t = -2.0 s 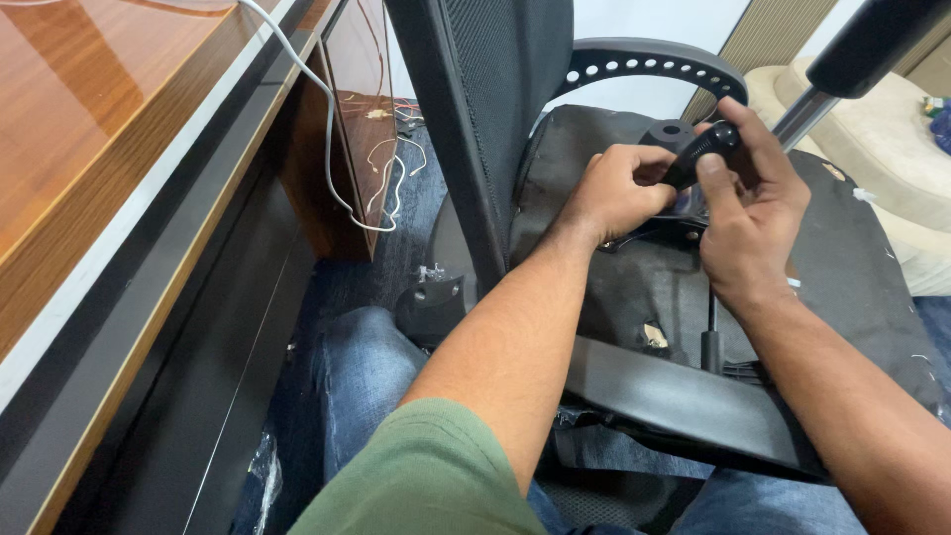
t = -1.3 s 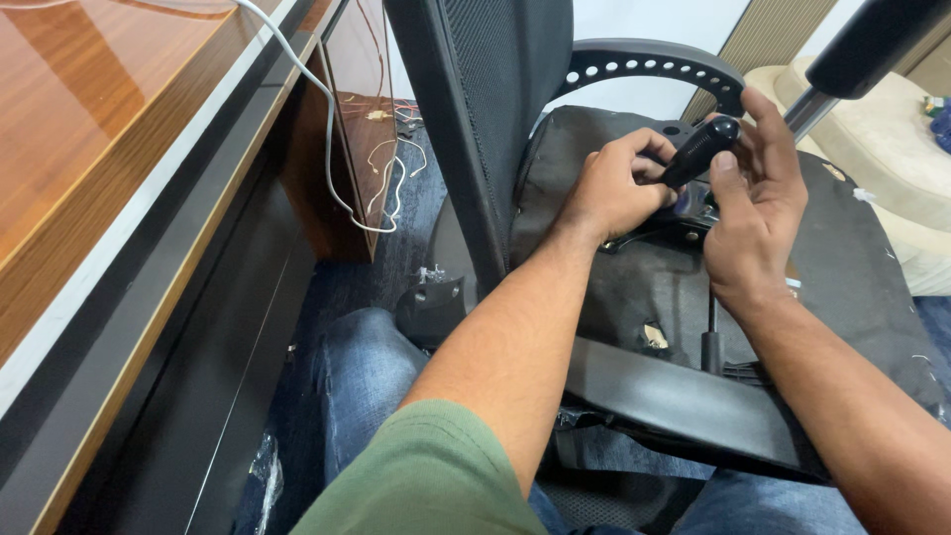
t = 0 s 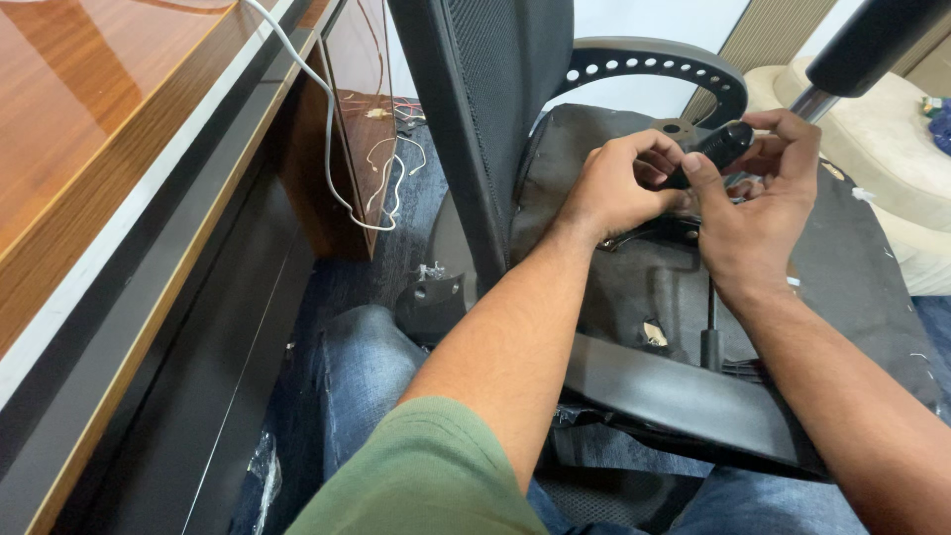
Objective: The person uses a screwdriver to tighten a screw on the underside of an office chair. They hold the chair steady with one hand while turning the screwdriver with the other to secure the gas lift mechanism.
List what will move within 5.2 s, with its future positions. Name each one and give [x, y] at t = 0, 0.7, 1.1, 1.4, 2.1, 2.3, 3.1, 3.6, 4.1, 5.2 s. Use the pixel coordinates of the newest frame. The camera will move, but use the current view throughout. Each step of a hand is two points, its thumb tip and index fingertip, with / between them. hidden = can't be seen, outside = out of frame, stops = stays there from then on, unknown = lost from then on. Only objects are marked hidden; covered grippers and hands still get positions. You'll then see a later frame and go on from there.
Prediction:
left hand: [682, 203]/[675, 169] [676, 189]/[692, 156] [688, 211]/[682, 174] [669, 184]/[687, 154] [685, 197]/[690, 150] [663, 189]/[698, 152] [679, 193]/[692, 148] [693, 205]/[674, 174] [681, 198]/[689, 158] [684, 200]/[691, 162]
right hand: [693, 167]/[746, 133] [718, 161]/[743, 110] [702, 160]/[750, 136] [721, 161]/[748, 108] [739, 157]/[752, 105] [731, 164]/[750, 104] [721, 159]/[755, 91] [701, 168]/[735, 124] [711, 171]/[738, 112] [690, 167]/[715, 116]

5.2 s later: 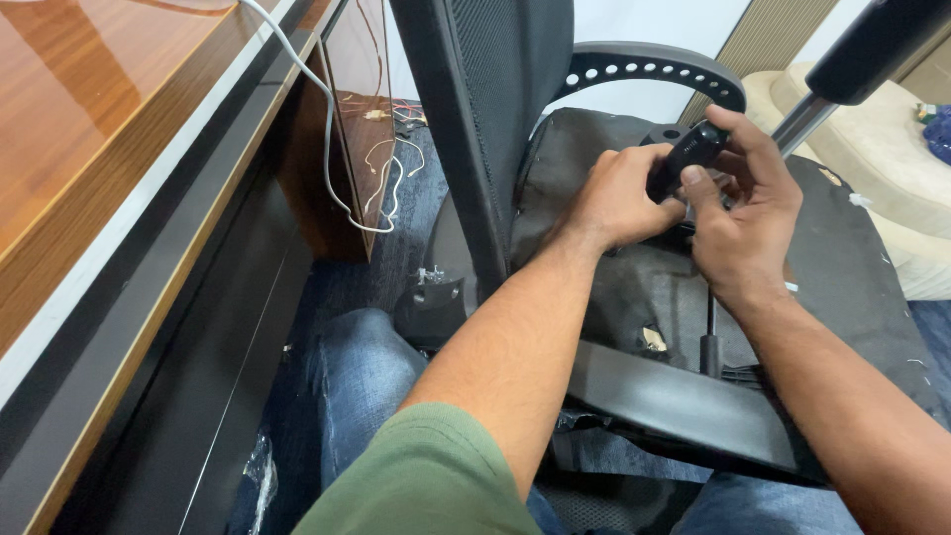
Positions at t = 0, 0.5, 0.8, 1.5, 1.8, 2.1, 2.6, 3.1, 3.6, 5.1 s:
black-handled screwdriver: [681, 162] [705, 158] [697, 173] [694, 165] [687, 163] [692, 164] [693, 170] [720, 169] [743, 177] [885, 229]
left hand: [681, 203]/[687, 165] [683, 200]/[684, 160] [677, 212]/[691, 167] [683, 207]/[682, 170] [678, 207]/[681, 176] [698, 205]/[673, 175] [701, 216]/[677, 183] [695, 224]/[667, 196] [639, 233]/[614, 204] [837, 276]/[835, 268]
right hand: [686, 170]/[711, 120] [697, 173]/[758, 134] [708, 176]/[728, 111] [708, 171]/[736, 106] [684, 174]/[715, 116] [694, 166]/[722, 123] [708, 181]/[734, 106] [706, 177]/[746, 123] [719, 188]/[751, 146] [949, 183]/outside

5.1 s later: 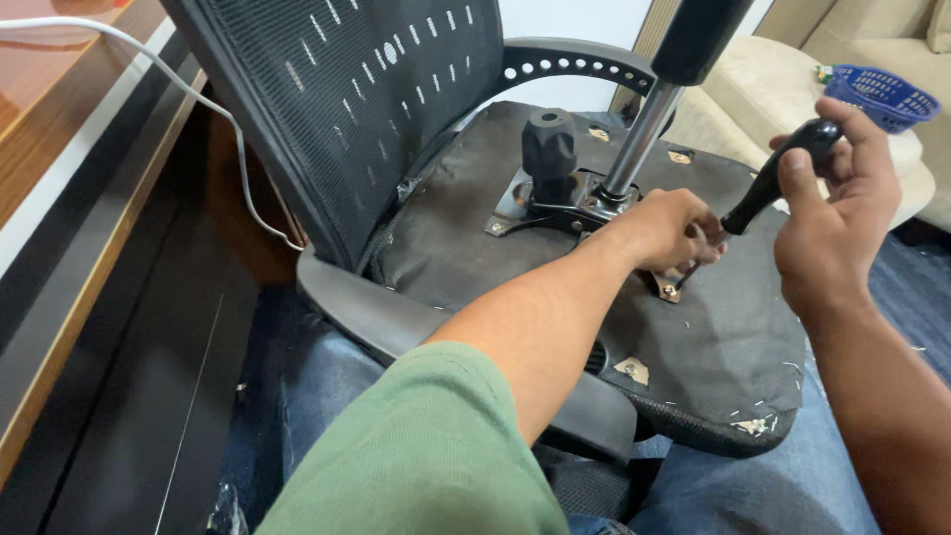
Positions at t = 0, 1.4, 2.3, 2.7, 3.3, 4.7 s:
left hand: [717, 257]/[719, 249] [714, 266]/[741, 231] [744, 248]/[751, 222] [748, 250]/[746, 204] [753, 240]/[750, 213] [741, 259]/[730, 223]
right hand: [788, 157]/[824, 107] [768, 195]/[785, 125] [766, 195]/[803, 134] [781, 194]/[793, 145] [782, 195]/[803, 132] [746, 203]/[795, 171]

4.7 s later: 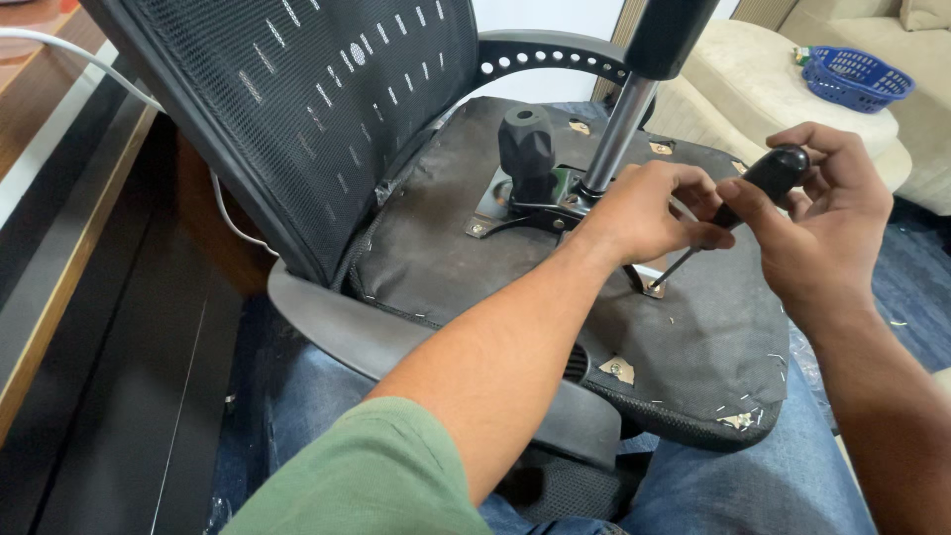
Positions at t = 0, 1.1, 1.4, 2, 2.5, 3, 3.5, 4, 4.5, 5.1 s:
left hand: [726, 248]/[714, 210] [716, 236]/[730, 210] [720, 243]/[721, 214] [718, 239]/[730, 214] [733, 251]/[717, 215] [706, 236]/[734, 196] [718, 236]/[719, 207] [735, 240]/[727, 201] [714, 230]/[725, 196] [734, 252]/[726, 218]
right hand: [726, 190]/[776, 154] [761, 171]/[767, 116] [746, 186]/[759, 127] [770, 182]/[768, 116] [738, 188]/[773, 149] [772, 184]/[776, 119] [762, 177]/[782, 129] [749, 183]/[774, 126] [784, 170]/[777, 118] [751, 170]/[778, 152]

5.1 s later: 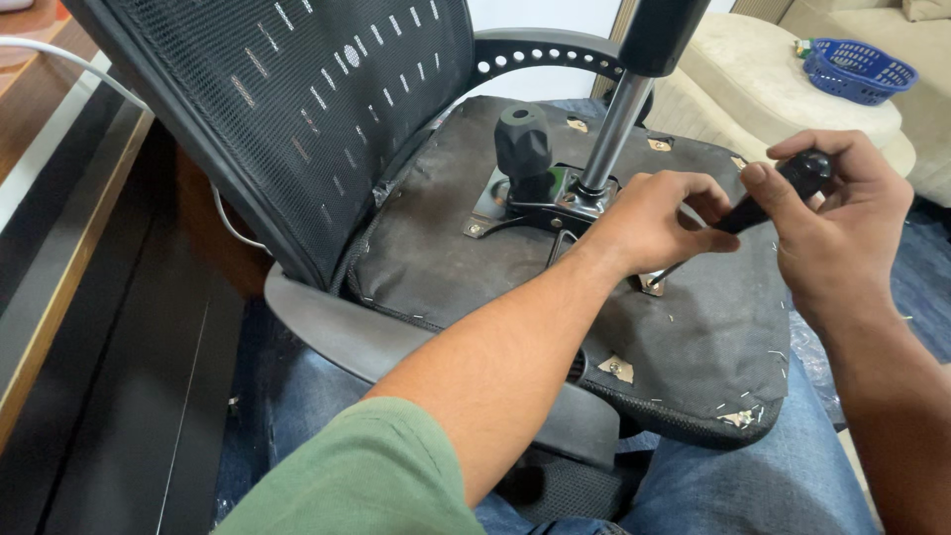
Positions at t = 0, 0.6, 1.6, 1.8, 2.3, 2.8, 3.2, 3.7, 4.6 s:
black-handled screwdriver: [743, 213] [727, 202] [729, 202] [735, 205] [736, 202] [735, 203] [723, 197] [732, 199] [724, 201]
left hand: [732, 250]/[723, 216] [726, 242]/[726, 203] [732, 238]/[729, 200] [739, 248]/[728, 212] [713, 236]/[736, 200] [722, 249]/[719, 215] [712, 234]/[720, 204] [720, 245]/[709, 214] [723, 245]/[702, 214]
right hand: [747, 168]/[774, 149] [765, 178]/[791, 125] [786, 152]/[789, 123] [772, 163]/[786, 136] [783, 171]/[764, 116] [761, 164]/[769, 133] [773, 173]/[768, 116] [760, 175]/[774, 129] [733, 189]/[789, 128]

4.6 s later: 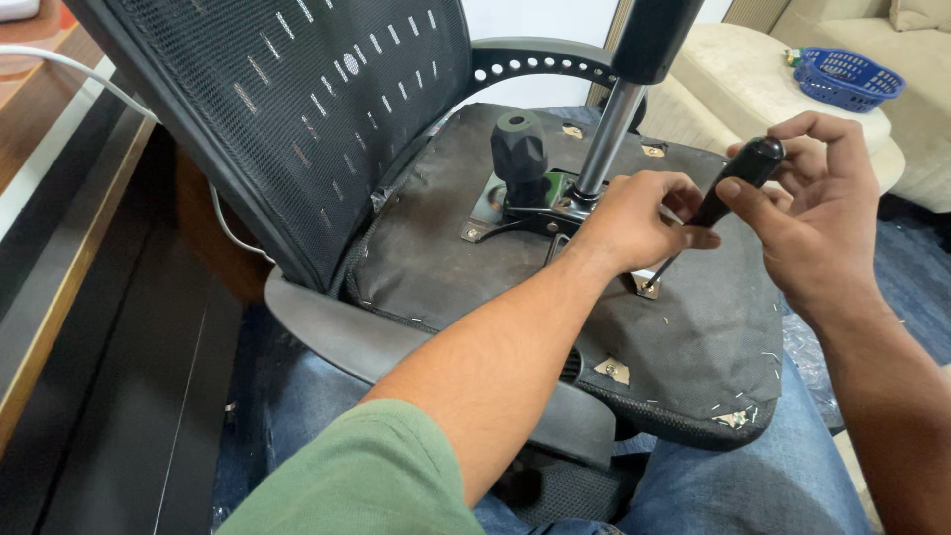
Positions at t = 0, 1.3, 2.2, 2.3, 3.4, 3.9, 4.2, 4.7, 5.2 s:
left hand: [715, 247]/[695, 216] [711, 241]/[721, 210] [726, 242]/[715, 210] [728, 244]/[718, 211] [729, 242]/[717, 206] [705, 220]/[728, 190] [719, 242]/[724, 200] [710, 226]/[714, 176] [730, 242]/[727, 197]
right hand: [724, 191]/[777, 132] [737, 188]/[744, 126] [727, 187]/[748, 143] [725, 186]/[756, 146] [725, 186]/[765, 145] [758, 180]/[770, 117] [740, 185]/[793, 142] [772, 183]/[761, 122] [725, 181]/[754, 157]

